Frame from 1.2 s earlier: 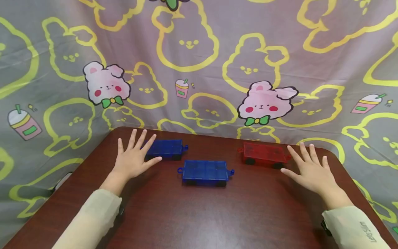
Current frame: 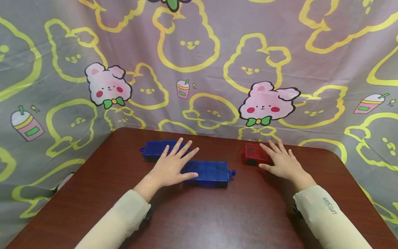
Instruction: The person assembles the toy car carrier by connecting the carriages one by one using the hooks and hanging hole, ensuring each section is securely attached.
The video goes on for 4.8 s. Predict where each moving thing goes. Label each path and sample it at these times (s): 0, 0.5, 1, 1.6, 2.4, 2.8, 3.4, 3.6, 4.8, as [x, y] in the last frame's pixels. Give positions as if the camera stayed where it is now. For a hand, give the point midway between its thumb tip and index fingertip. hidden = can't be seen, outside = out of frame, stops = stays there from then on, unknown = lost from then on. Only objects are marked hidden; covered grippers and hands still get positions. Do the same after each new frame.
red translucent toy carriage: [266, 154] [266, 154] [266, 155] [267, 158] [269, 164] [270, 167] [264, 171] [262, 173] [259, 176]
left hand: [198, 161] [209, 172] stops
right hand: [260, 155] [259, 155] [259, 156] [260, 159] [263, 166] [264, 169] [258, 173] [256, 175] [253, 178]

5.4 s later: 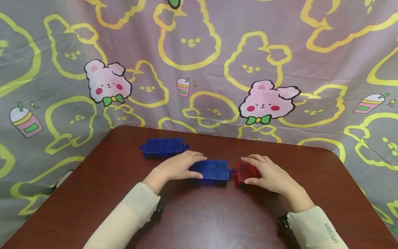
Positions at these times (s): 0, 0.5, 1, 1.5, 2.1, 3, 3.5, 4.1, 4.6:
blue translucent toy carriage: [164, 147] [164, 147] [165, 146] [164, 146] [163, 149] [155, 159] [155, 162] [153, 165] [154, 166]
left hand: [204, 168] [179, 149] [173, 147] [173, 147] [170, 149] [164, 161] [163, 164] [162, 167] [163, 168]
right hand: [243, 171] [215, 167] [203, 170] stops

